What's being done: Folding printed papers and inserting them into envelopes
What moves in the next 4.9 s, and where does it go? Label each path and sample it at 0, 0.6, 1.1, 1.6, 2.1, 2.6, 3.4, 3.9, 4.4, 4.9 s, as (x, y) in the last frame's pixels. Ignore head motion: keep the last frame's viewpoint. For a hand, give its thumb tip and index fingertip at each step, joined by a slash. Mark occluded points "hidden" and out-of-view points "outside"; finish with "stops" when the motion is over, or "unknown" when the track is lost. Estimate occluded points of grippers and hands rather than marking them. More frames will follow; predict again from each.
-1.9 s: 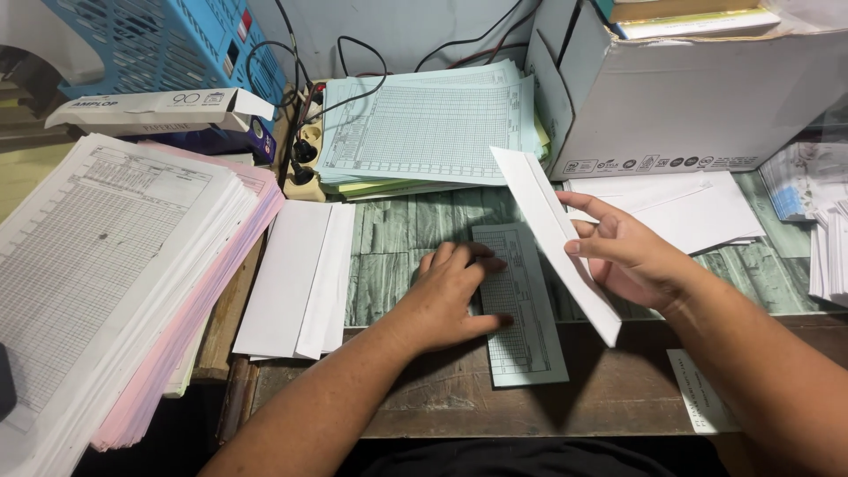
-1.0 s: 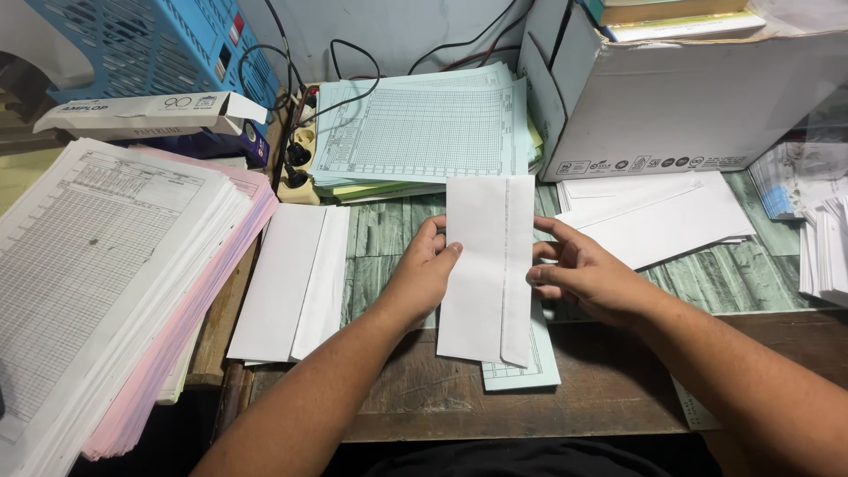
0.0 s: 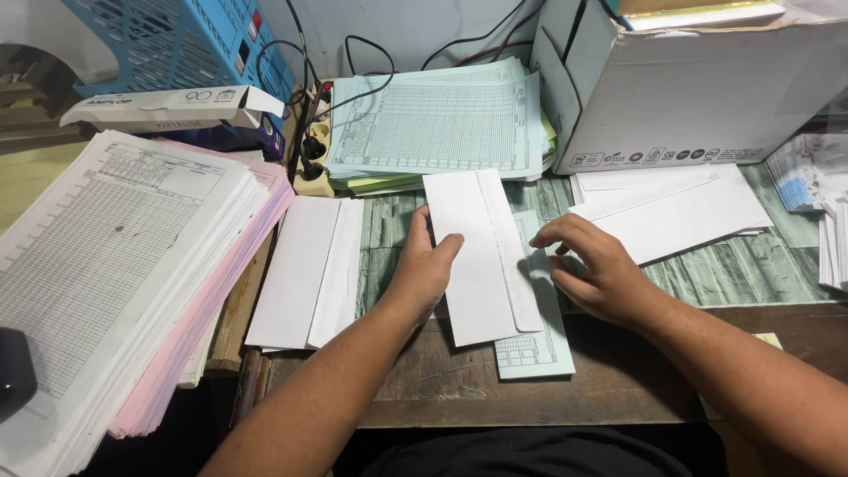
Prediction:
white envelope: (482, 257) (481, 256) (476, 256) (471, 263) (465, 265) (462, 267) (437, 254) (437, 254) (434, 250) (433, 236)
light green printed form: (549, 315) (549, 315) (549, 315) (549, 315) (549, 315) (549, 315) (522, 307) (522, 333) (536, 214) (510, 223)
left hand: (469, 242)/(452, 210) (474, 244)/(458, 209) (469, 249)/(463, 214) (475, 244)/(411, 175) (486, 273)/(428, 180) (473, 274)/(435, 177) (451, 256)/(403, 174) (451, 253)/(400, 174) (457, 247)/(399, 176) (454, 238)/(392, 169)
right hand: (552, 263)/(535, 247) (529, 260)/(532, 191) (495, 262)/(512, 198) (509, 246)/(514, 207) (500, 244)/(503, 226) (504, 255)/(503, 248) (533, 293)/(493, 287) (536, 307)/(515, 299) (586, 227)/(498, 198) (513, 226)/(505, 222)

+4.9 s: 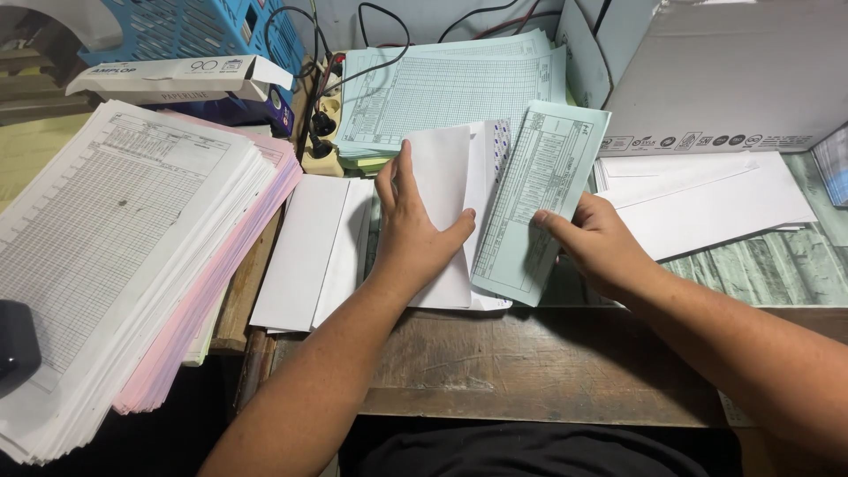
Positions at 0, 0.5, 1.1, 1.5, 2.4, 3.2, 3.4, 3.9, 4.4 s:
white envelope: (445, 217) (446, 220) (465, 225) (478, 239) (482, 241) (473, 226) (473, 225) (459, 246) (328, 262)
light green printed form: (538, 203) (519, 226) (524, 226) (531, 241) hidden hidden hidden hidden hidden
left hand: (467, 220)/(404, 144) (474, 228)/(409, 143) (469, 206)/(411, 145) (452, 211)/(437, 165) (484, 231)/(449, 156) (466, 215)/(424, 140) (466, 215)/(422, 140) (501, 266)/(448, 163) (363, 265)/(323, 210)
right hand: (531, 209)/(523, 205) (522, 238)/(517, 239) (523, 225)/(523, 205) (518, 223)/(499, 205) (523, 226)/(506, 202) (555, 195)/(572, 155) (557, 188)/(548, 200) (535, 241)/(484, 232) (523, 225)/(493, 195)

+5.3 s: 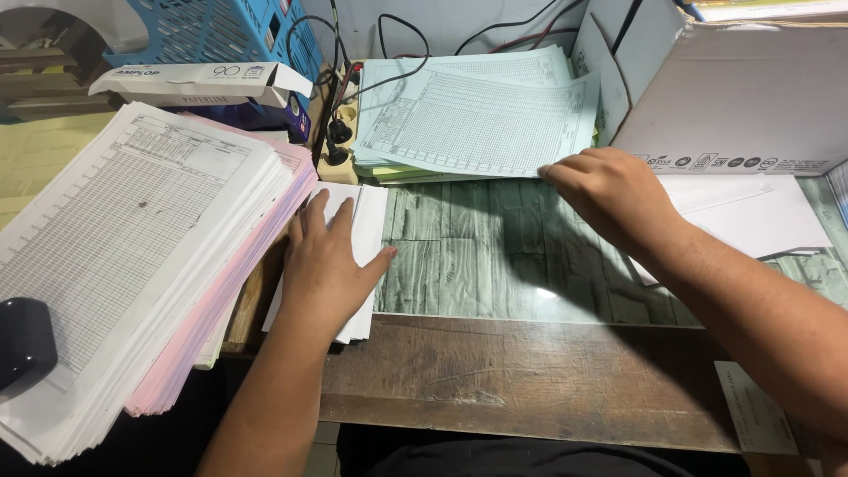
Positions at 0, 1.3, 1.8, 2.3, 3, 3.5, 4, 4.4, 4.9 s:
light green printed form: (477, 125) (524, 280) (515, 277) (500, 280) stops
left hand: (389, 252)/(344, 207) (534, 360)/(550, 301) (538, 342)/(546, 284) (529, 344)/(522, 247) (526, 322)/(519, 245) (525, 321)/(520, 248) (525, 323)/(519, 248) (528, 341)/(519, 247) (529, 355)/(519, 246)
right hand: (560, 179)/(554, 180) (603, 255)/(611, 189) (655, 211)/(637, 197) (575, 296)/(566, 251) (555, 314)/(544, 273) (551, 312)/(541, 275) (550, 315)/(540, 275) (549, 316)/(540, 274) (548, 326)/(538, 273)

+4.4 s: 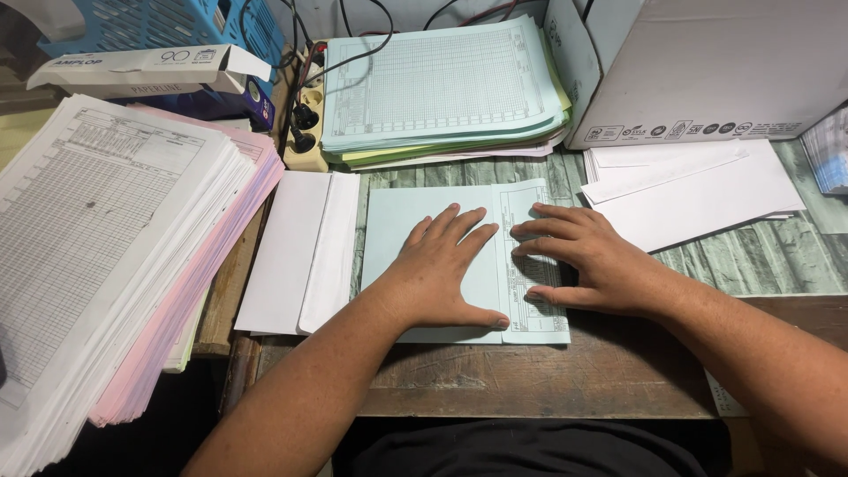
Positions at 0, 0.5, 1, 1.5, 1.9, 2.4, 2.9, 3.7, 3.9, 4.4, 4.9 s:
light green printed form: (468, 266) (468, 266) (467, 266) (466, 267) (466, 267) (462, 265) (465, 267) (465, 264) (465, 263) (468, 263) (493, 202)
left hand: (505, 325)/(494, 229) (507, 339)/(493, 228) (507, 335)/(493, 230) (509, 340)/(491, 230) (508, 341)/(491, 232) (506, 341)/(493, 225) (505, 341)/(492, 224) (510, 338)/(491, 229) (510, 339)/(490, 225) (513, 340)/(490, 216) (501, 244)/(439, 137)
right hand: (527, 297)/(516, 255) (525, 307)/(514, 255) (526, 308)/(515, 255) (525, 294)/(517, 226) (539, 302)/(537, 220) (583, 372)/(543, 290) (553, 289)/(536, 219) (526, 268)/(516, 197) (532, 263)/(532, 183) (563, 225)/(580, 158) (580, 220)/(572, 181)

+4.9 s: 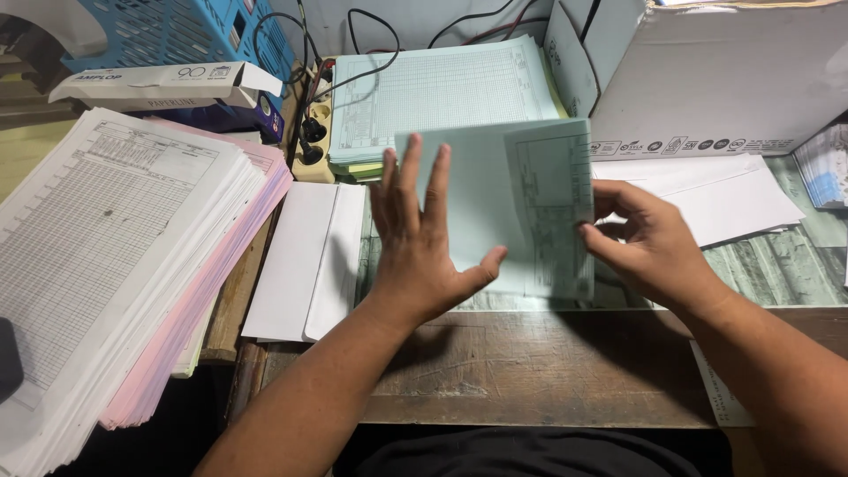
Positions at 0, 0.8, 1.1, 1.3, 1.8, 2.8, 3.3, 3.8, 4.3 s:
light green printed form: (496, 212) (503, 263) (490, 261) (484, 261) (477, 270) stops
left hand: (503, 253)/(444, 150) (495, 300)/(497, 267) (500, 307)/(500, 253) (486, 307)/(490, 254) (477, 262)/(488, 223) (490, 299)/(482, 241) (491, 305)/(480, 241) (486, 305)/(480, 240) (494, 349)/(477, 239)
right hand: (580, 230)/(571, 193) (581, 256)/(570, 249) (545, 270)/(553, 213) (543, 269)/(531, 235) (523, 280)/(516, 256) (525, 297)/(524, 243) (528, 300)/(523, 243) (525, 302)/(524, 244) (526, 350)/(517, 234)

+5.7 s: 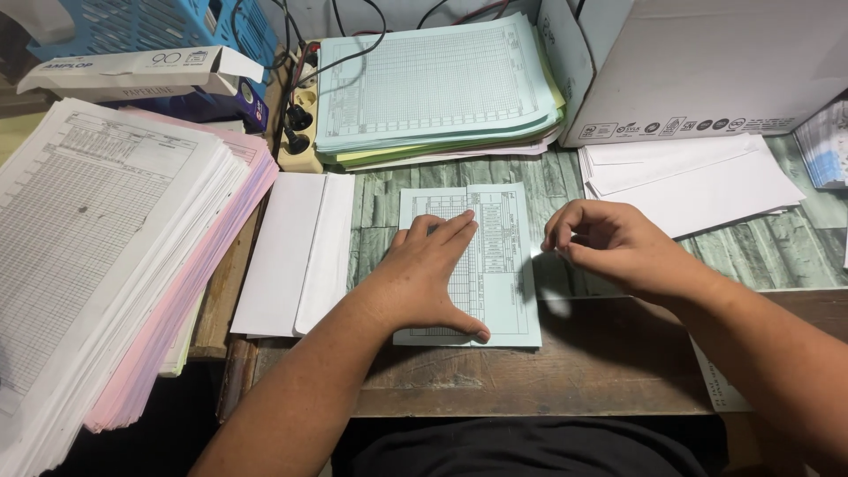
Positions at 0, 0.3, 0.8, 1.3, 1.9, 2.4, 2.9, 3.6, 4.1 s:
light green printed form: (466, 266) (466, 267) (466, 267) (467, 266) (467, 267) (480, 261) (478, 263) (486, 245) (482, 268)
left hand: (490, 342)/(471, 230) (489, 342)/(470, 229) (489, 342)/(470, 229) (490, 343)/(470, 230) (489, 341)/(471, 229) (501, 336)/(487, 220) (503, 332)/(495, 215) (409, 167)/(449, 211) (447, 228)/(428, 206)
right hand: (560, 252)/(560, 247) (560, 247)/(571, 247) (573, 247)/(595, 254) (577, 250)/(598, 253) (573, 234)/(560, 218) (539, 265)/(550, 170) (539, 250)/(555, 178) (557, 254)/(551, 252) (537, 277)/(534, 249)

